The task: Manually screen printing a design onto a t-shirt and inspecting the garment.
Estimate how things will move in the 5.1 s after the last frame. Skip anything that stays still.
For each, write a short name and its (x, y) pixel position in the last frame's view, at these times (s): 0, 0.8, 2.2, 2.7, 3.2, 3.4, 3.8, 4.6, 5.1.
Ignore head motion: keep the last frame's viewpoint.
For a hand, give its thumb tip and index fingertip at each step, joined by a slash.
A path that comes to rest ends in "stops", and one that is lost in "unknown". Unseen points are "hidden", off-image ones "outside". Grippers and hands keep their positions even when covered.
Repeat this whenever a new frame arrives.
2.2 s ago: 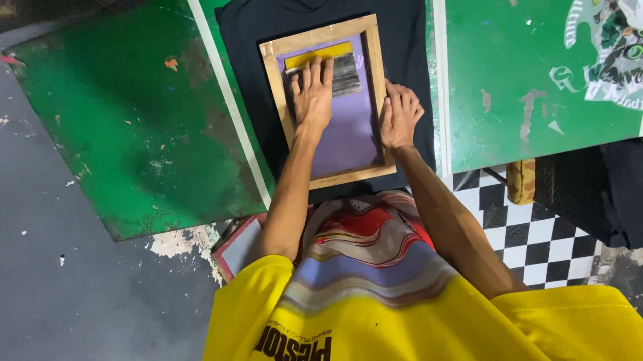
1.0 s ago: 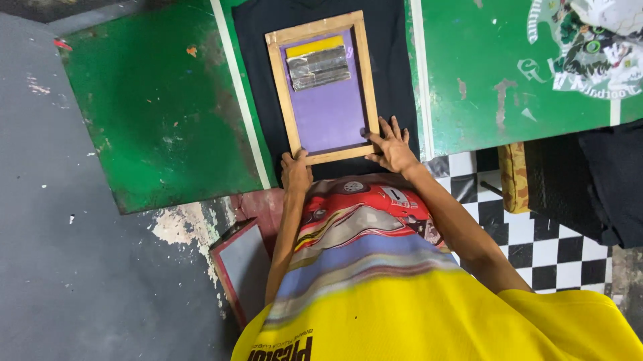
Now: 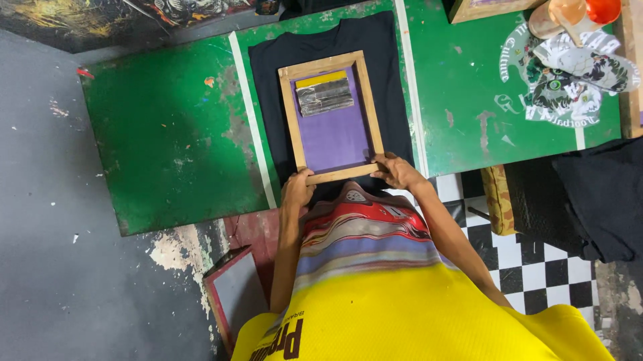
small wooden screen frame with purple mesh: (332, 117) (333, 112) (338, 102) (340, 106) (346, 103) (373, 104) (438, 105) (472, 101) (478, 100)
squeegee with yellow blade: (325, 93) (325, 83) (332, 85) (335, 85) (339, 81) (361, 80) (421, 81) (457, 76) (457, 54)
left hand: (315, 185)/(314, 174) (313, 178)/(312, 164) (315, 135)/(298, 118) (313, 128)/(301, 122) (315, 126)/(305, 122) (340, 125)/(327, 122) (400, 125)/(384, 121) (443, 116)/(433, 125) (459, 113)/(429, 111)
right hand: (370, 175)/(371, 161) (375, 167)/(375, 153) (369, 122)/(388, 103) (376, 118)/(387, 107) (384, 110)/(393, 103) (412, 112)/(421, 105) (479, 112)/(487, 107) (510, 110)/(518, 102) (514, 113)/(527, 99)

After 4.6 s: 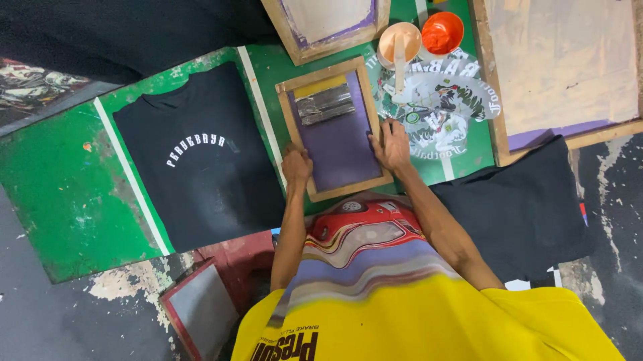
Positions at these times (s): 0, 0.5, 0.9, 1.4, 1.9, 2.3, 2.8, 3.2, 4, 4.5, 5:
small wooden screen frame with purple mesh: (335, 129) (337, 129) (306, 105) stops
squeegee with yellow blade: (323, 101) (319, 78) stops
black t-shirt with white arched lettering: (203, 162) (203, 162) (203, 162) (203, 162) (180, 135) (194, 133) (203, 154) (309, 214) (460, 293) (446, 258) (438, 264)
stack of black t-shirts: (514, 216) (514, 216) (514, 216) (514, 216) (514, 216) (514, 216) (514, 216) (514, 216) (514, 216) (514, 216) (430, 262)
left hand: (303, 150)/(302, 157) (306, 150)/(287, 147) (247, 160)/(243, 156) (147, 163)/(151, 157) (142, 172)/(128, 165) (147, 172)/(149, 175) (125, 157)/(128, 156) (213, 160)/(218, 158) (467, 228)/(473, 206) (391, 240)/(395, 231) (388, 229)/(394, 219)
right hand: (370, 136)/(380, 125) (369, 142)/(385, 123) (288, 162)/(297, 150) (171, 162)/(189, 151) (231, 137)/(251, 129) (258, 143)/(263, 146) (280, 155)/(280, 159) (388, 270)/(386, 268) outside (470, 247)/(484, 247) (456, 227)/(467, 223)

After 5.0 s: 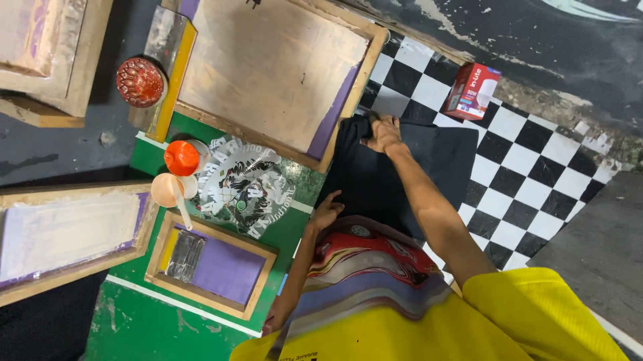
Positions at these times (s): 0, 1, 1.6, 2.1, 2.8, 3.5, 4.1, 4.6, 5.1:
stack of black t-shirts: (402, 175) (350, 175) (289, 225) (244, 313) outside outside outside outside outside
left hand: (343, 205)/(342, 191) (358, 192)/(358, 188) (319, 214)/(320, 209) (265, 304)/(270, 293) outside outside outside outside outside
right hand: (364, 142)/(371, 125) (338, 213)/(325, 188) (311, 329)/(270, 312) (242, 339)/(246, 335) outside outside outside outside outside

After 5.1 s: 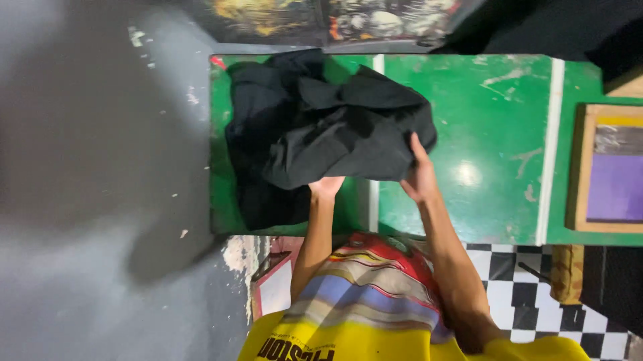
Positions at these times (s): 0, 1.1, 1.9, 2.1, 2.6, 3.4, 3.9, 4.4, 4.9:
plain black t-shirt: (352, 130) (475, 190) (529, 198) (524, 193) (516, 195) (535, 199) (540, 206) (542, 215) (549, 222)
left hand: (322, 160)/(336, 147) (435, 180)/(431, 177) (548, 191)/(568, 157) (538, 204)/(542, 197) (542, 201)/(561, 158) (528, 163)/(526, 156) (547, 195)/(532, 208) (555, 202)/(556, 205) (564, 226)/(557, 227)
right hand: (412, 133)/(393, 132) (538, 198)/(545, 185) (556, 205)/(555, 210) (555, 207)/(557, 211) (546, 199)/(543, 198) (550, 213)/(550, 216) (553, 219)/(556, 220) (552, 223)/(552, 223) (557, 228)/(559, 230)

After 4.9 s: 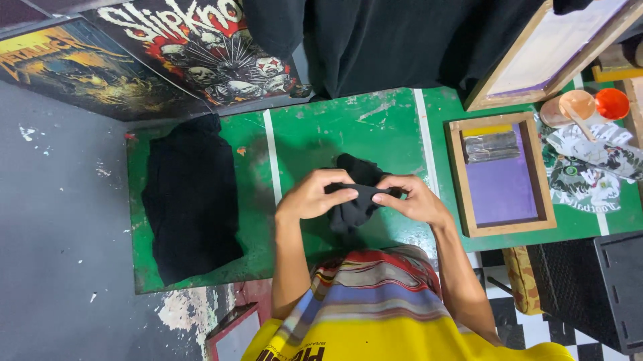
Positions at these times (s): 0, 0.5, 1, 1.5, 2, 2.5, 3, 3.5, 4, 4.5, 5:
plain black t-shirt: (356, 193) (356, 187) (353, 179) (360, 168) (365, 163) (355, 177) (372, 190) (364, 172) (365, 174) (369, 169) (365, 173)
left hand: (356, 192)/(354, 194) (341, 172)/(337, 169) (347, 153)/(330, 128) (348, 166)/(348, 169) (350, 174)/(348, 160) (357, 178)/(358, 189) (338, 183)/(359, 185) (339, 176)/(338, 189) (349, 188)/(345, 202) (346, 193)/(345, 188) (342, 195)/(337, 187)
right hand: (373, 199)/(374, 200) (378, 199)/(379, 202) (370, 189)/(367, 191) (381, 173)/(382, 146) (395, 143)/(394, 141) (386, 166)/(394, 179) (428, 159)/(370, 179) (378, 167)/(380, 165) (355, 185)/(367, 187) (362, 181)/(381, 171) (359, 180)/(374, 170)

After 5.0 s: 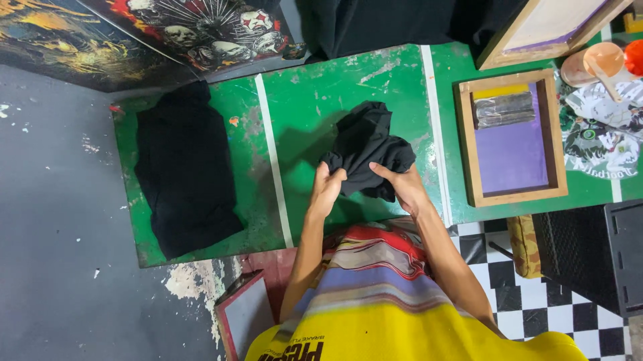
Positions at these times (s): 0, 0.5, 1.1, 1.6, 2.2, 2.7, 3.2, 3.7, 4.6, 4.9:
left hand: (344, 175)/(339, 167) (356, 171)/(344, 149) (333, 170)/(324, 149) (319, 178)/(326, 157) (332, 187)/(332, 175) (344, 186)/(345, 184) (359, 184)/(358, 190) (354, 189)/(356, 176) (364, 199)/(359, 172) (348, 188)/(346, 172)
right hand: (361, 164)/(378, 150) (373, 159)/(380, 154) (421, 153)/(431, 157) (414, 181)/(413, 161) (406, 162)/(382, 174) (370, 184)/(371, 176) (373, 180)/(382, 165) (375, 192)/(380, 184) (369, 195)/(371, 183) (379, 186)/(383, 176)

